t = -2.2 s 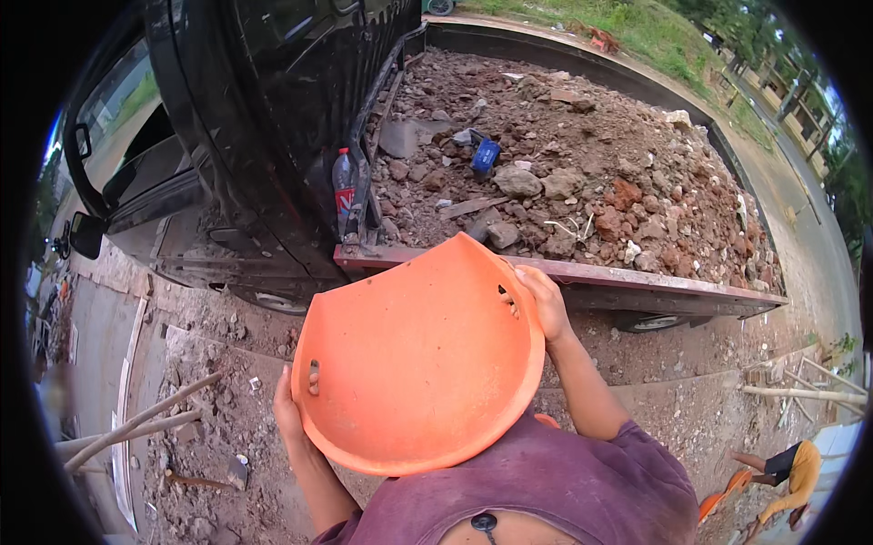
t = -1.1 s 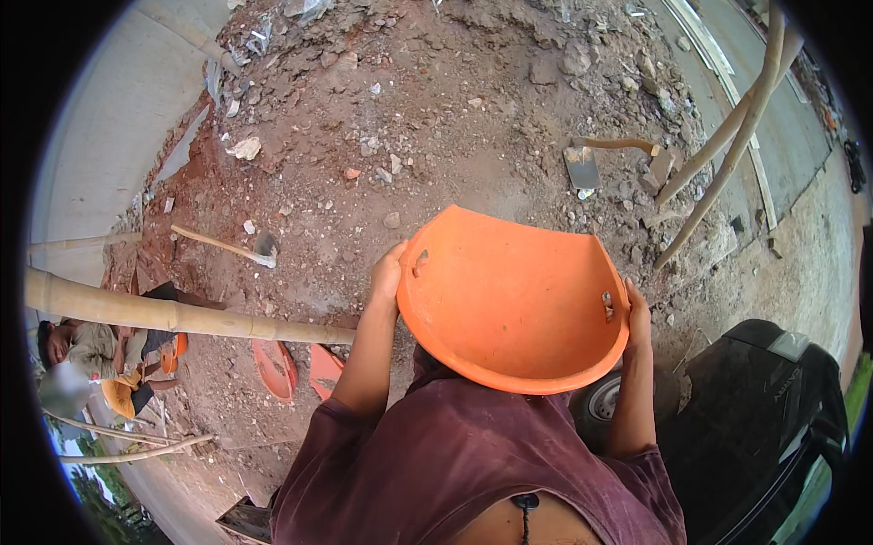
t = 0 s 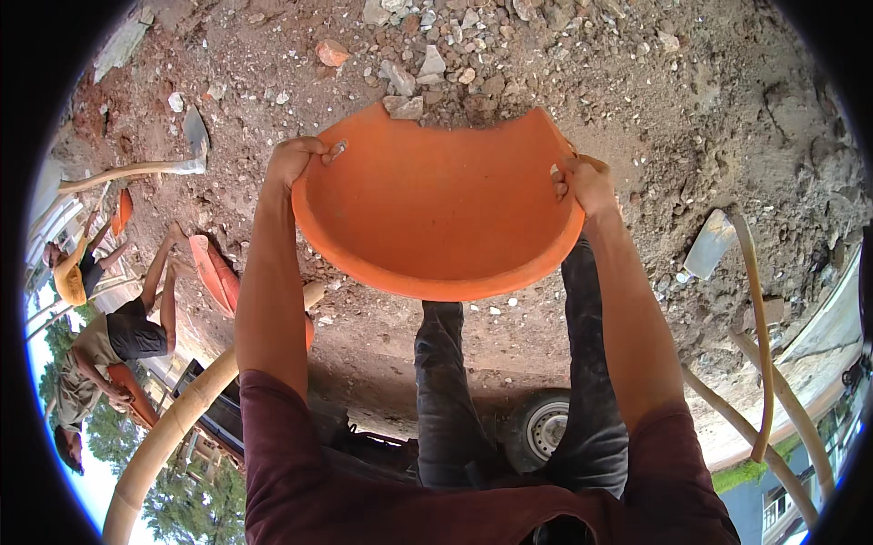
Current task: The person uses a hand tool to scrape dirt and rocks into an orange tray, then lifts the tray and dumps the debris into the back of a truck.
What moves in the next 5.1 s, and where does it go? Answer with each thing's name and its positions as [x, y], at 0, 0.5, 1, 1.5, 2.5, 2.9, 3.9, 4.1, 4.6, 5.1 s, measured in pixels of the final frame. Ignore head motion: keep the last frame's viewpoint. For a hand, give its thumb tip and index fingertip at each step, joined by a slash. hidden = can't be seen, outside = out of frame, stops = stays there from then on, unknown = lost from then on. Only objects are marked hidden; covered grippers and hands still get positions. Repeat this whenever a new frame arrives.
orange plastic scoop tray: [436, 204] [463, 239] [424, 183] [430, 197] stops
hoe with wooden handle: [745, 272] [745, 272] [745, 272] [716, 298] [582, 133] [618, 170] [518, 164] outside [507, 70] [612, 55]
left hand: [325, 146]/[331, 150] [365, 229]/[367, 223] [334, 168]/[323, 162] [723, 406]/[697, 379] [467, 348]/[474, 303] [385, 388]/[388, 352] [348, 397]/[335, 376] [407, 186]/[390, 171] [478, 290]/[467, 267] [477, 254]/[465, 235]
right hand: [565, 161]/[560, 165] [563, 231]/[559, 231] [670, 203]/[689, 181] [718, 310]/[717, 313] [578, 89]/[578, 97] [588, 150]/[584, 163] [408, 226]/[420, 226] outside [475, 97]/[482, 101] [548, 51]/[558, 58]

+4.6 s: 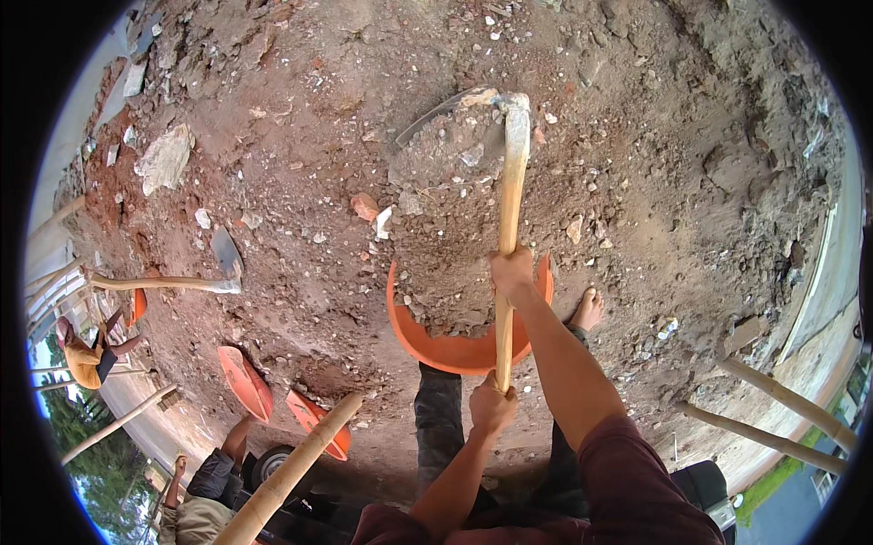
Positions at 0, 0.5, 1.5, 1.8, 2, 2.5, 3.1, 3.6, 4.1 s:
hoe with wooden handle: [510, 218] [583, 205] [609, 223] [563, 219] [531, 271] [525, 374] [572, 286] [499, 347] [503, 225]
left hand: [511, 387]/[500, 372] [508, 364]/[499, 353] [517, 379]/[509, 367] [507, 366]/[501, 350] [471, 422]/[463, 407] [428, 511]/[421, 499] [474, 408]/[470, 390] [429, 502]/[418, 489] [459, 402]/[446, 388]
right hand: [494, 252]/[499, 254] [545, 226]/[551, 231] [602, 236]/[580, 255] [553, 207]/[548, 228] [518, 268]/[509, 289] [501, 392]/[493, 406] [560, 273]/[544, 292] [468, 368]/[470, 373] [482, 230]/[483, 248]

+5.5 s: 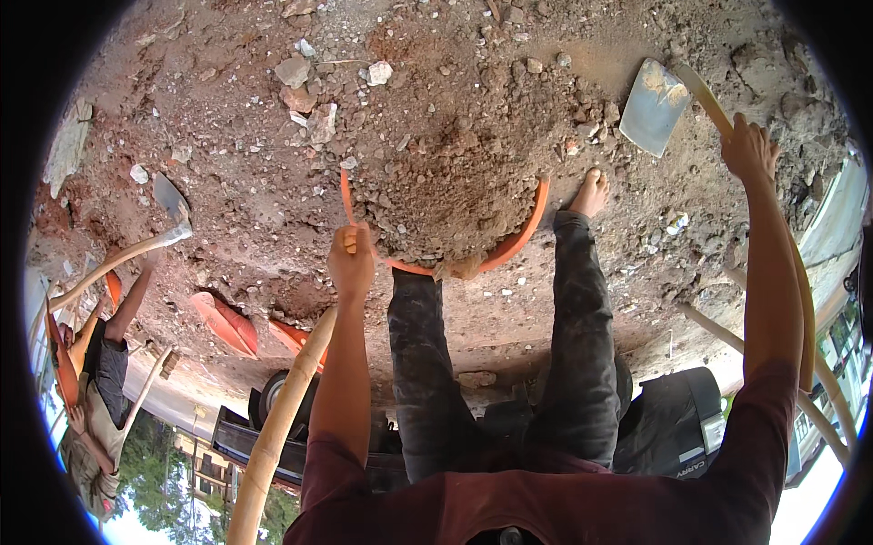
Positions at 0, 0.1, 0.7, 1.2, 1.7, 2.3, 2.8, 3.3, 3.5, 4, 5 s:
orange plastic scoop tray: [445, 218] [445, 218] [447, 216] outside outside [443, 499] outside [424, 519] [424, 519] [421, 525] outside
hoe with wooden handle: [737, 143] [720, 148] [725, 160] stops
left hand: [364, 225]/[361, 230] [324, 202]/[326, 213] [344, 177]/[360, 191] [310, 516]/[308, 446] outside/[415, 531] [420, 478]/[429, 461] [435, 537]/[430, 533] [469, 507]/[464, 504] [474, 505]/[470, 502] [469, 516]/[464, 512] [595, 516]/[582, 512]
right hand: [728, 135]/[740, 125] [660, 95]/[669, 84] [558, 176]/[550, 180] [739, 425]/[716, 359] [651, 513]/[633, 475] [436, 490]/[439, 459] outside [371, 506]/[374, 503] [375, 503]/[377, 499] [375, 508]/[379, 506] [572, 524]/[566, 516]

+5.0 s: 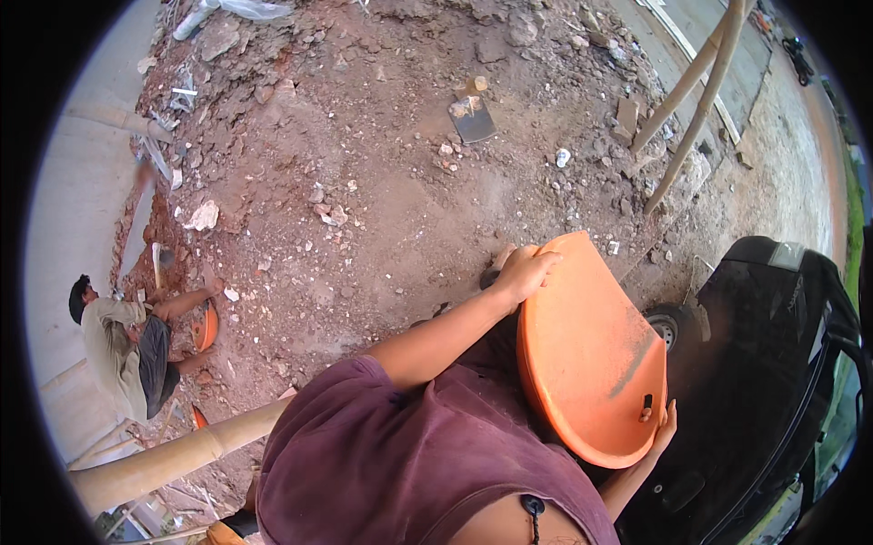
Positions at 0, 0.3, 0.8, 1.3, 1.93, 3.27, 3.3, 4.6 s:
orange plastic scoop tray: [592, 352] [527, 222] [457, 229] [454, 249] [423, 192] [368, 142] stops
hoe with wooden handle: [476, 98] [476, 98] [476, 98] [476, 98] [476, 98] outside outside outside
left hand: [559, 254]/[552, 268] [427, 192]/[435, 196] [382, 247]/[388, 250] [398, 259]/[397, 258] [368, 212]/[367, 215] [281, 24]/[273, 28] [266, 12]/[258, 16] [283, 32]/[279, 34]
right hand: [675, 400]/[655, 393] [616, 191]/[608, 198] [501, 168]/[498, 175] [504, 214]/[507, 225] [456, 141]/[460, 145] outside outside outside

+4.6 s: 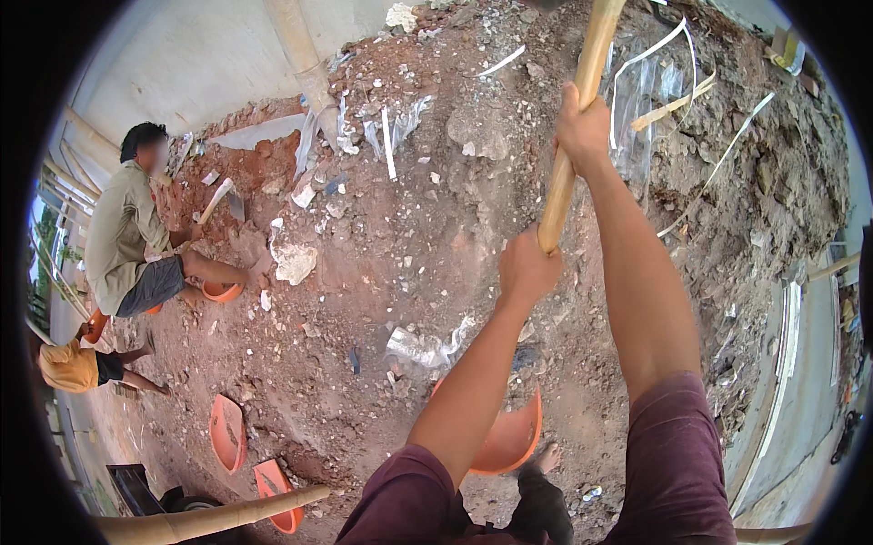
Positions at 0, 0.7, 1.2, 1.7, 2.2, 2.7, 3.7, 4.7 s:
hoe with wooden handle: [584, 89] [548, 256] [557, 150] [538, 287] [565, 235] [535, 253] [521, 275] [520, 290]
left hand: [554, 251]/[548, 242] [528, 429]/[523, 421] [543, 294]/[538, 286] [527, 427]/[523, 419] [516, 372]/[511, 367] [522, 403]/[520, 398] [518, 412]/[511, 404] [503, 422]/[498, 415]
right hand: [565, 85]/[570, 106] [519, 325]/[527, 328] [539, 138]/[551, 152] [522, 314]/[530, 322] [543, 245]/[541, 256] [514, 287]/[522, 290] [507, 304]/[512, 307] [501, 321]/[505, 321]

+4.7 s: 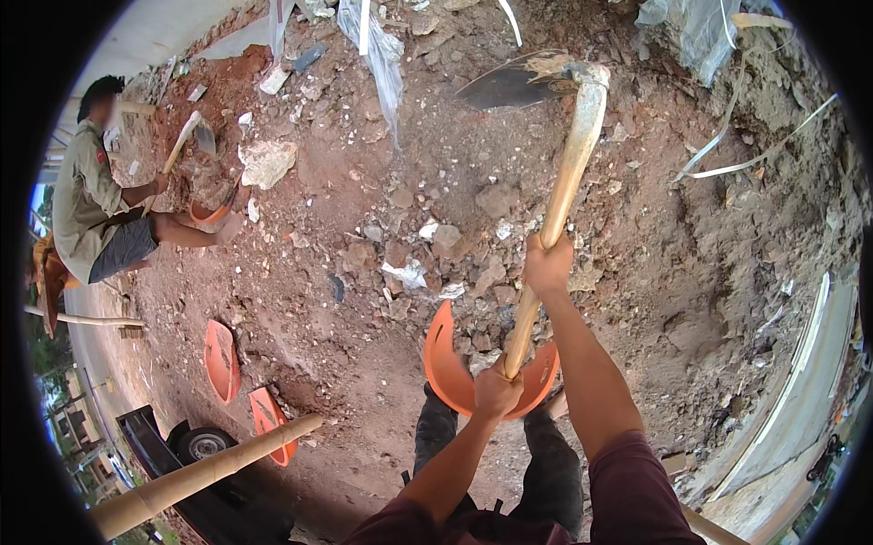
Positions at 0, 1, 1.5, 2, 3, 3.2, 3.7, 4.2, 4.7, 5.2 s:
orange plastic scoop tray: [488, 368] [488, 368] [488, 368] [488, 368] [488, 368] [488, 368] [488, 368] [488, 368] [491, 375] [497, 383]
hoe with wooden handle: [563, 198] [523, 210] [557, 352] [588, 280] [577, 323] [541, 357] [553, 416] [654, 378] [666, 398] [666, 398]
left hand: [520, 370]/[515, 360] [540, 378]/[539, 376] [525, 494]/[519, 487] [524, 408]/[521, 397] [512, 442]/[509, 430] [476, 477]/[470, 467] [441, 525]/[432, 519] [469, 400]/[462, 403] [419, 319]/[426, 331] [430, 340]/[433, 343]
right hand: [534, 237]/[539, 238] [510, 248]/[528, 241] [531, 398]/[538, 393] [573, 284]/[576, 290] [568, 319]/[568, 329] [528, 353]/[527, 364] [524, 422]/[527, 432] [651, 399]/[660, 393] [567, 370]/[554, 373] [570, 374]/[563, 374]

